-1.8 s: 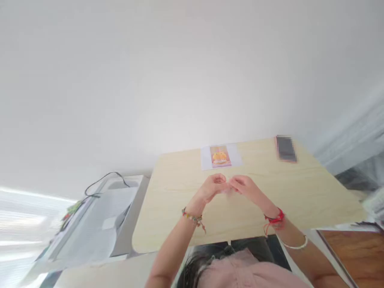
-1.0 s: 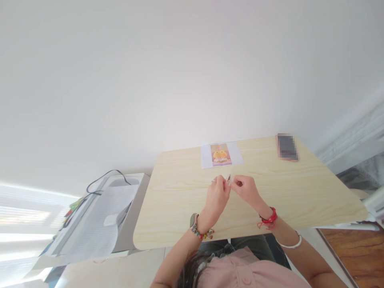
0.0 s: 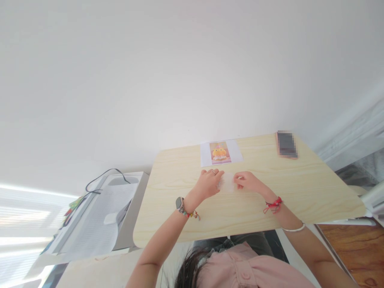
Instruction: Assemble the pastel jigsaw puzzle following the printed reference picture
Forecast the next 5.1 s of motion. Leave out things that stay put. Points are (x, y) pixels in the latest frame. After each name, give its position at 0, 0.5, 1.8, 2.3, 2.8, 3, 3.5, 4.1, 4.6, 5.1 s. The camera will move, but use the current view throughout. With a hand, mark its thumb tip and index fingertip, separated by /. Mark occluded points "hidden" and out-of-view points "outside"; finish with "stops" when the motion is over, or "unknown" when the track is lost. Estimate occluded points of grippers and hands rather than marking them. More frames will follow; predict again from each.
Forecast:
clear plastic bag: (227, 182) (220, 162) (219, 163) (191, 169) (221, 184) (225, 189) (230, 217) (226, 219) (221, 217) (183, 167)
pile of pastel puzzle pieces: (221, 182) hidden (230, 183) stops
left hand: (217, 187)/(223, 175) (219, 182)/(224, 175) (213, 180)/(222, 170) (197, 176)/(189, 162) (221, 174)/(221, 171) (220, 174)/(220, 178) (223, 199)/(224, 204) (219, 200)/(218, 206) (212, 199)/(210, 204) (176, 160)/(175, 161)
right hand: (235, 181)/(235, 184) (239, 177)/(239, 180) (235, 180)/(233, 178) (236, 185)/(232, 182) (230, 176)/(231, 180) (232, 181)/(232, 183) (232, 201)/(232, 204) (233, 201)/(236, 207) (231, 204)/(227, 200) (245, 193)/(240, 193)

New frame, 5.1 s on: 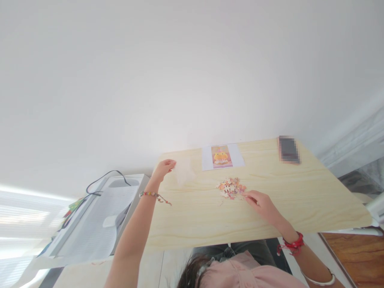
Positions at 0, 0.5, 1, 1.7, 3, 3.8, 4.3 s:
clear plastic bag: (184, 170) (176, 160) stops
pile of pastel puzzle pieces: (232, 188) (232, 188) (232, 188) (229, 188) (229, 180) stops
pink puzzle piece: hidden hidden hidden hidden (236, 193) (253, 178) (253, 178)
left hand: (178, 163)/(177, 164) (177, 153)/(177, 151) (221, 207)/(220, 203) (221, 193)/(222, 190) (232, 196)/(233, 197) (229, 198)/(230, 199) (230, 199)/(229, 202)
right hand: (247, 199)/(241, 198) (244, 197)/(241, 193) (243, 197)/(237, 197) (238, 190)/(234, 190) (239, 195)/(237, 197) (245, 193)/(241, 193) (236, 200)/(235, 203)

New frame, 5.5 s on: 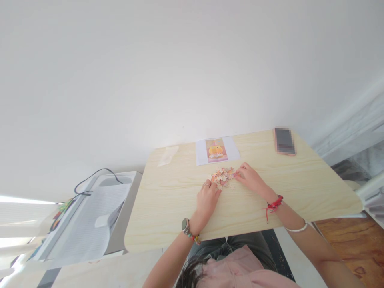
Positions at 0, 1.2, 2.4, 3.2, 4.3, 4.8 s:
left hand: (218, 191)/(217, 188) (224, 186)/(223, 185) (236, 175)/(235, 176) (222, 180)/(223, 184) (198, 185)/(199, 184) (233, 178)/(234, 178)
right hand: (235, 176)/(235, 176) (242, 171)/(241, 169) (250, 179)/(244, 172) (228, 181)/(226, 183) (231, 176)/(230, 178) (239, 177)/(238, 181)

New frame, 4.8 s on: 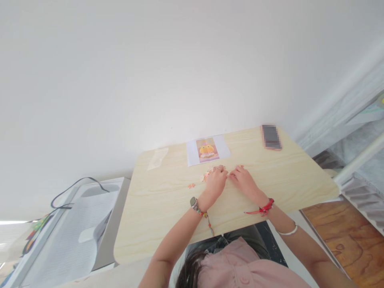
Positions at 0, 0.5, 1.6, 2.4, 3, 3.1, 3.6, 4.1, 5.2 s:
purple puzzle piece: hidden hidden hidden hidden hidden hidden hidden (212, 192) (189, 189)
left hand: (225, 176)/(226, 177) (236, 178)/(236, 180) (215, 192)/(216, 188) (214, 191)/(214, 191) (190, 187)/(188, 191) (189, 188)/(188, 190) (208, 189)/(209, 192) (209, 195)/(210, 198) (185, 191)/(186, 192)
right hand: (231, 175)/(230, 179) (243, 175)/(242, 180) (227, 188)/(226, 186) (221, 185)/(221, 189) (217, 190)/(216, 188) (216, 191)/(216, 188) (217, 190)/(217, 190) (219, 193)/(216, 193) (200, 188)/(200, 189)

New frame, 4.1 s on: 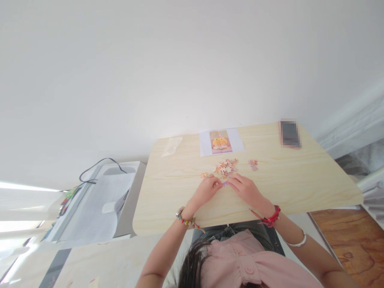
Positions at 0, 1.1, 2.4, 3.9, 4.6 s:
purple puzzle piece: (224, 183) (200, 177) (260, 167) (260, 166) hidden
purple puzzle piece: hidden hidden hidden (218, 184) (245, 171)
left hand: (220, 185)/(221, 188) (197, 179)/(198, 180) (229, 169)/(230, 167) (215, 187)/(214, 185) (239, 172)/(239, 172)
right hand: (231, 184)/(227, 184) (212, 178)/(211, 179) (261, 169)/(257, 169) (222, 183)/(223, 186) (248, 172)/(245, 172)

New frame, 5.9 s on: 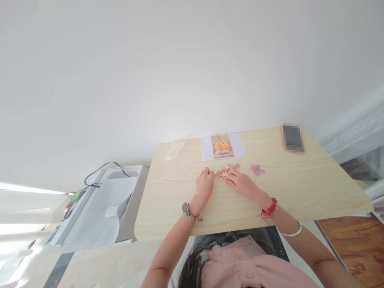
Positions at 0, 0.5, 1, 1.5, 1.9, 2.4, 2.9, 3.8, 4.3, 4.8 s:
left hand: (212, 176)/(213, 178) (216, 180)/(218, 183) (222, 184)/(222, 184) (249, 171)/(249, 172) (237, 172)/(238, 170) (218, 181)/(220, 178) (225, 178)/(226, 178) (229, 177)/(229, 177) (231, 179)/(231, 180) (254, 170)/(254, 170)
right hand: (227, 181)/(225, 183) (227, 180)/(223, 181) (232, 183)/(228, 183) (260, 173)/(257, 175) (262, 174)/(258, 173) (232, 177)/(228, 175) (235, 175)/(231, 176) (236, 174)/(234, 176) (240, 178)/(238, 179) (261, 170)/(259, 173)

